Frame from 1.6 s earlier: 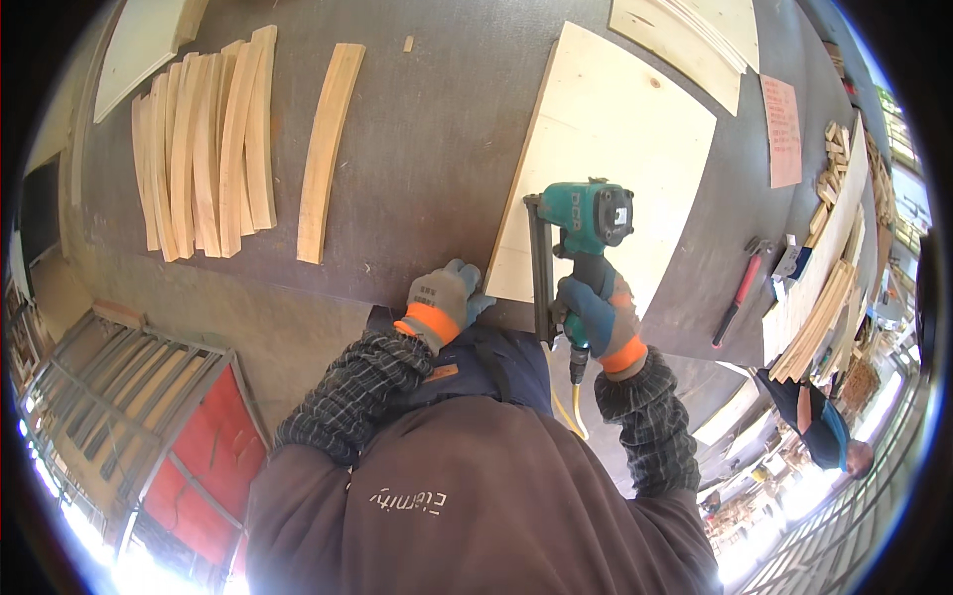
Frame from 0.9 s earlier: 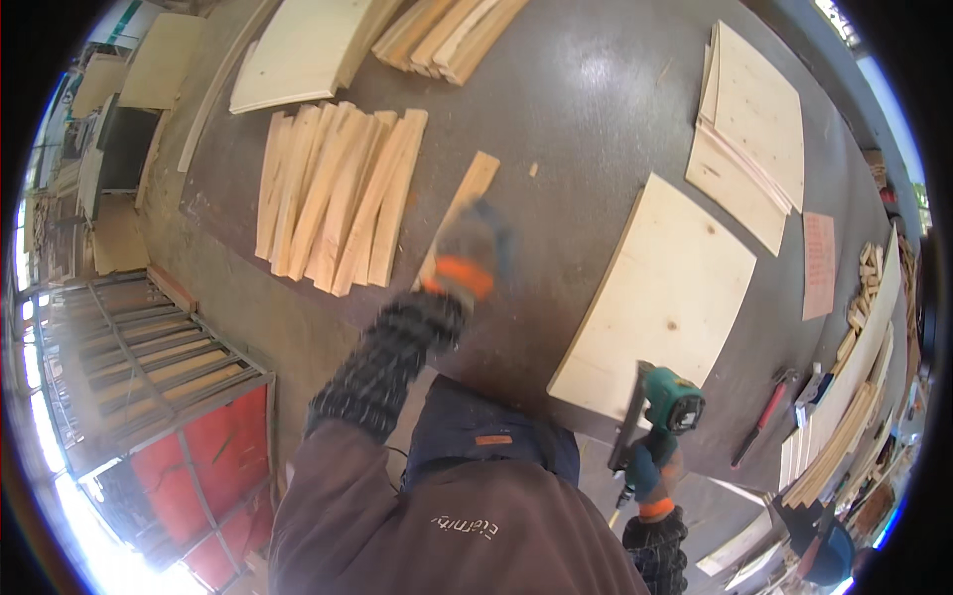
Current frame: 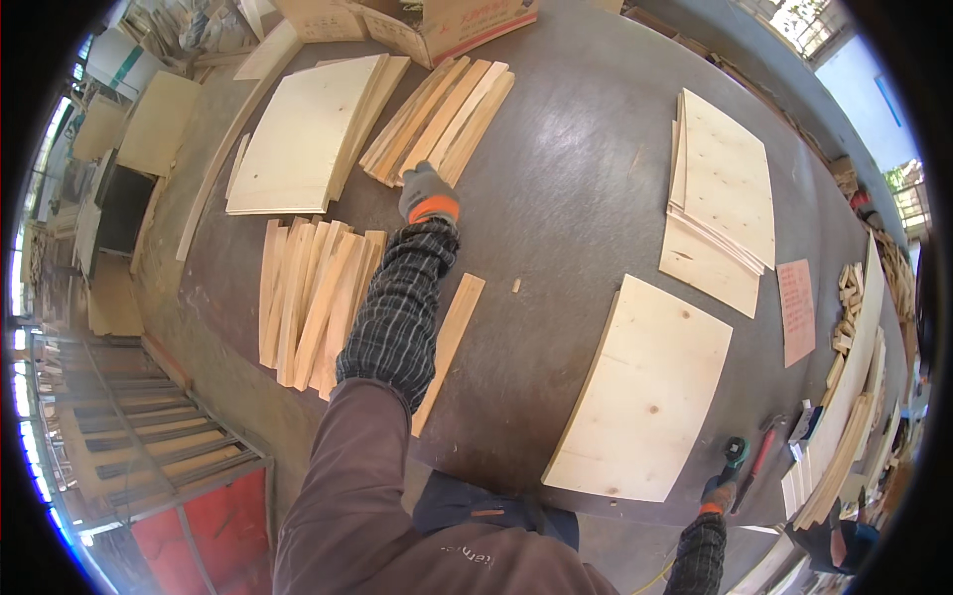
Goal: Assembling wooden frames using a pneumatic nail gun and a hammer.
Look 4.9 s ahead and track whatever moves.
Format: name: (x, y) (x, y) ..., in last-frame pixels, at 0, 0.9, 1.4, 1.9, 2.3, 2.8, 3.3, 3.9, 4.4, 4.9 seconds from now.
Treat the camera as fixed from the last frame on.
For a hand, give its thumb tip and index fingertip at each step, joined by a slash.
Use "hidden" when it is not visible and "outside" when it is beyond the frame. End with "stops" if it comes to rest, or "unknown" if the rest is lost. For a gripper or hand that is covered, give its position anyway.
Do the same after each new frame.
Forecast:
teal pneumatic nail gun: (733, 458) (728, 465) (728, 465) (728, 465) (728, 465) (728, 465) (728, 465) (728, 465) (728, 456) (678, 552)
plywood panel with a few large knots: (642, 390) (642, 390) (642, 390) (614, 401) (634, 431) (614, 425) (609, 424) (598, 421) (609, 431) (609, 435)
wooden strip: (454, 126) (626, 400) (695, 424) (688, 420) (684, 449) (665, 454) (663, 453) (658, 446) (659, 456) hidden
left hand: (447, 185)/(428, 173) (541, 374)/(548, 352) (688, 372)/(701, 340) (719, 322)/(708, 298) (731, 351)/(723, 339) (701, 337)/(704, 339) (698, 343)/(697, 342) (681, 337)/(685, 339) (710, 376)/(702, 366) (701, 373)/(698, 370)
right hand: (722, 475)/(727, 477) (670, 483)/(701, 449) (675, 485)/(676, 476) (676, 465)/(672, 452) (678, 498)/(667, 471) (653, 522)/(634, 503) (634, 532)/(610, 518) (630, 531)/(606, 518) (705, 468)/(733, 462) (667, 578)/(671, 557)

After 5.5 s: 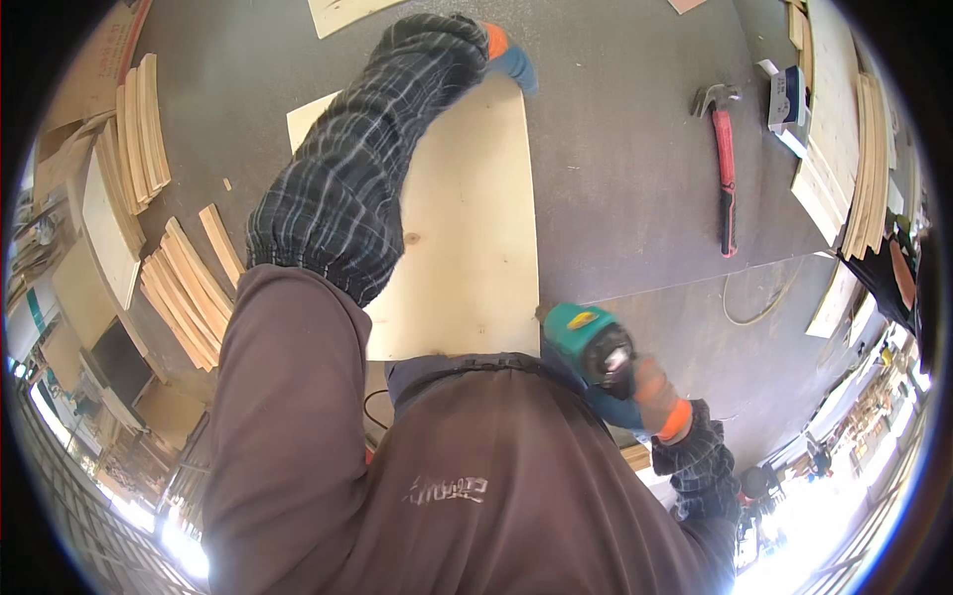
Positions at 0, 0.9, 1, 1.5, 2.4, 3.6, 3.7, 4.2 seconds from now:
teal pneumatic nail gun: (593, 351) (579, 167) (580, 189) (585, 304) (679, 230) (677, 183) (669, 198) (669, 198)
plywood panel with a few large knots: (451, 223) (459, 210) (462, 220) (457, 219) (358, 165) (419, 97) stops
left hand: (509, 88)/(524, 85) (509, 82)/(515, 76) (511, 84)/(516, 78) (514, 84)/(517, 79) (209, 155)/(218, 138) (265, 292)/(249, 296) (253, 296)/(239, 301) (248, 283)/(239, 293)
right hand: (595, 393)/(588, 357) (574, 196)/(574, 200) (578, 221)/(578, 222) (579, 343)/(578, 337) (675, 252)/(685, 223) (656, 208)/(674, 173) (630, 212)/(649, 173) (602, 227)/(616, 187)

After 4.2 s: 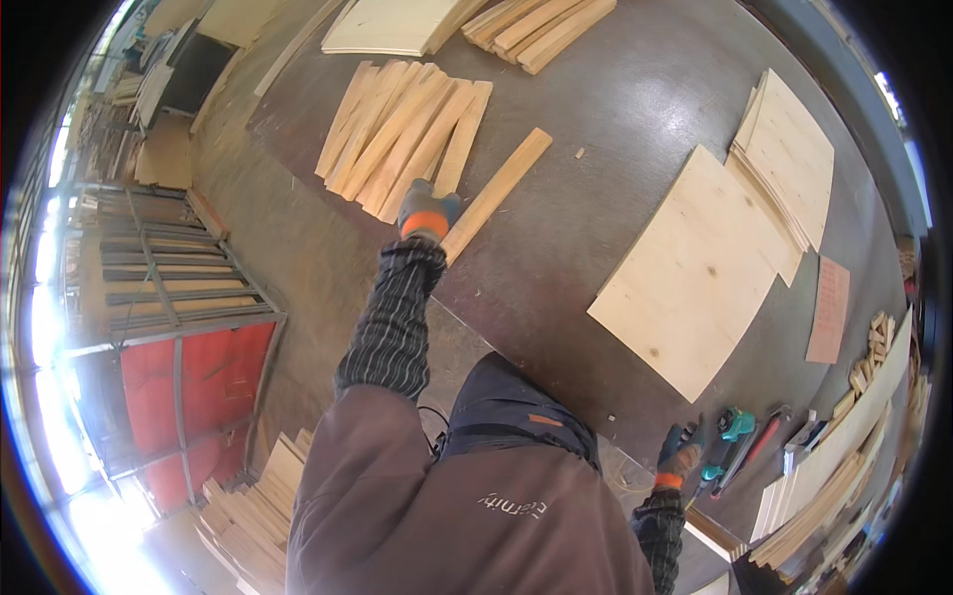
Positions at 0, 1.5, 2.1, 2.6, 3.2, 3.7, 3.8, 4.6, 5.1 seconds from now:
teal pneumatic nail gun: (728, 443) (728, 443) (728, 443) (728, 443) (724, 446) (700, 435) (702, 438) (634, 359) (633, 368)
left hand: (455, 199)/(429, 190) (575, 306)/(578, 289) (580, 313)/(582, 290) (647, 364)/(660, 356) (647, 362)/(661, 358) (648, 361)/(660, 355) (647, 360)/(657, 353) (583, 309)/(593, 296) (583, 310)/(595, 299)
right hand: (679, 428)/(704, 414) (673, 392)/(688, 381) (678, 397)/(680, 391) (700, 428)/(718, 419) (705, 461)/(709, 448) (684, 456)/(685, 434) (686, 460)/(688, 436) (621, 391)/(619, 373) (620, 396)/(621, 375)

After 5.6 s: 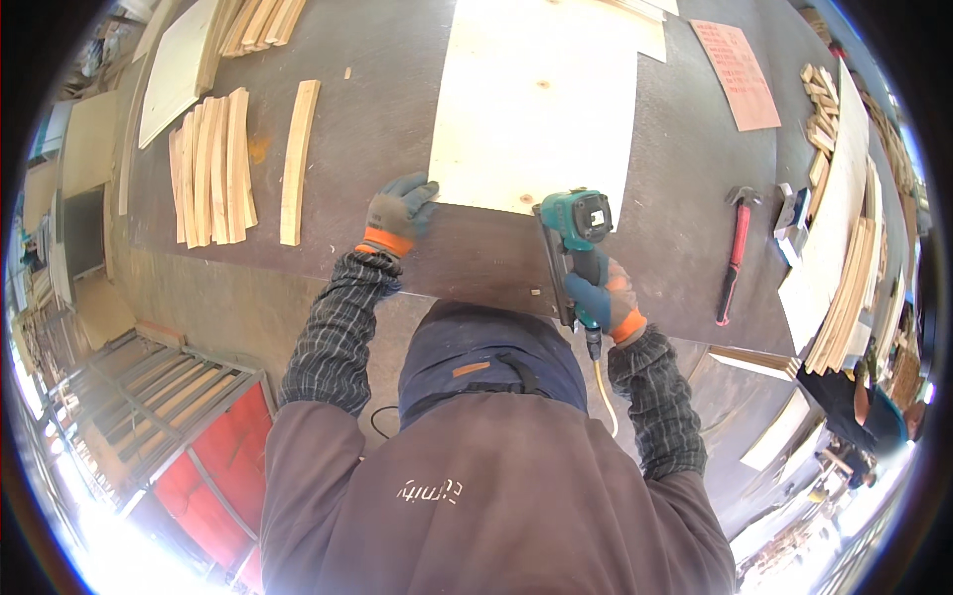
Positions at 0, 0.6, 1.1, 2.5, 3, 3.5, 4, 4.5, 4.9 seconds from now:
teal pneumatic nail gun: (575, 245) (654, 269) (689, 247) stops
plywood panel with many small knots: hidden hidden outside outside outside outside outside outside (561, 25)
left hand: (436, 201)/(436, 185) (429, 203)/(431, 188) (462, 182)/(433, 163) (319, 196)/(308, 180) (437, 118)/(425, 90) (426, 112)/(417, 95) (422, 106)/(411, 91) (427, 103)/(416, 84) (307, 174)/(281, 178)
right hand: (573, 281)/(567, 256) (642, 293)/(640, 267) (613, 215)/(640, 196) (450, 117)/(465, 92) (611, 27)/(631, 3) (608, 0)/outside outside (600, 7)/outside (575, 133)/(562, 100)

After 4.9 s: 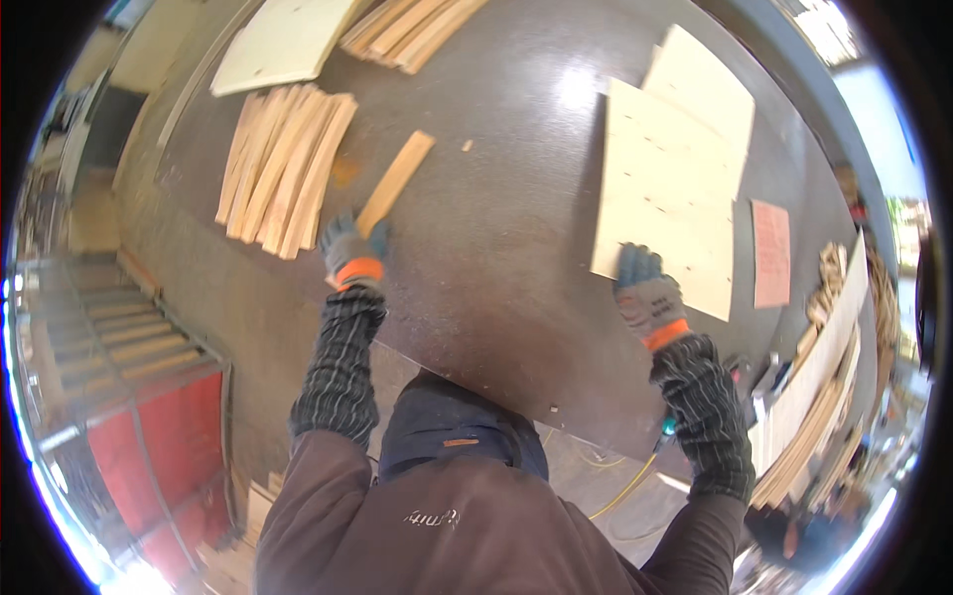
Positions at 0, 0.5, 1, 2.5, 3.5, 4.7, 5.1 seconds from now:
teal pneumatic nail gun: (669, 427) (669, 427) (669, 427) (669, 427) (669, 427) (689, 388) (641, 403)
flat wooden strip: (381, 201) (551, 324) (539, 323) hidden hidden hidden hidden
plywood panel with many small knots: (667, 193) (627, 235) (596, 234) (601, 255) (597, 263) (607, 263) (606, 262)
left hand: (381, 220)/(353, 211) (519, 325)/(521, 293) (473, 313)/(475, 265) (472, 292)/(473, 271) (473, 293)/(471, 272) (585, 352)/(598, 332) (586, 351)/(600, 331)
right hand: (636, 287)/(636, 254) (545, 322)/(550, 302) (621, 338)/(641, 332) (615, 359)/(613, 351) (618, 357)/(612, 353) (672, 400)/(684, 393) (628, 427)/(625, 408)

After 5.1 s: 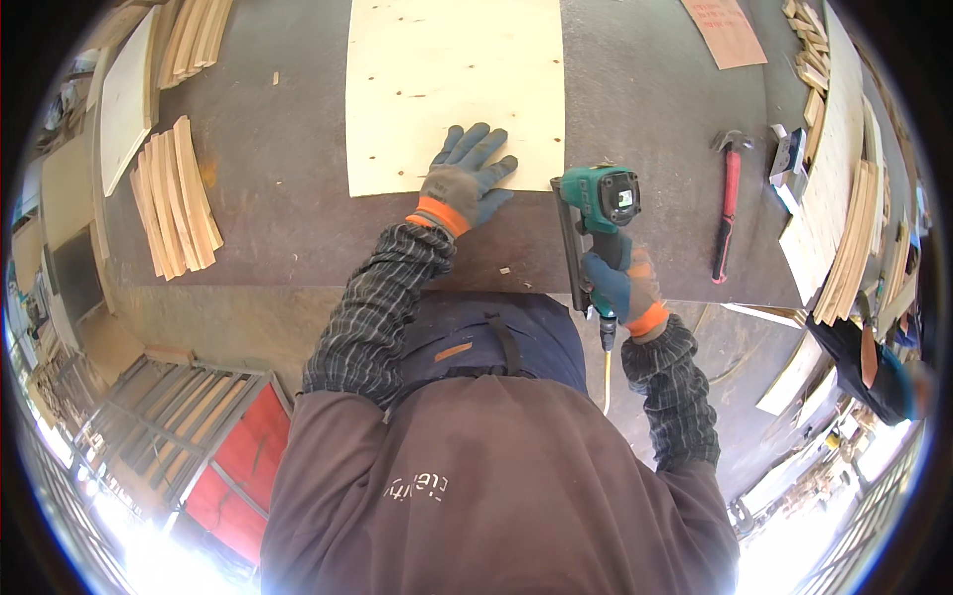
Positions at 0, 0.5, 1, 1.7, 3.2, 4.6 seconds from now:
teal pneumatic nail gun: (599, 226) (611, 230) (589, 246) (464, 221) (545, 212) (659, 218)
plywood panel with many small knots: (456, 83) (461, 81) (469, 76) (475, 76) (465, 70) (499, 82)
left hand: (510, 190)/(513, 160) (512, 188)/(515, 159) (377, 190)/(368, 155) (376, 191)/(372, 167) (369, 194)/(366, 170) (234, 47)/(217, 44)
right hand: (592, 263)/(585, 238) (601, 263)/(590, 236) (577, 281)/(570, 251) (469, 265)/(463, 241) (546, 247)/(540, 228) (642, 242)/(656, 238)

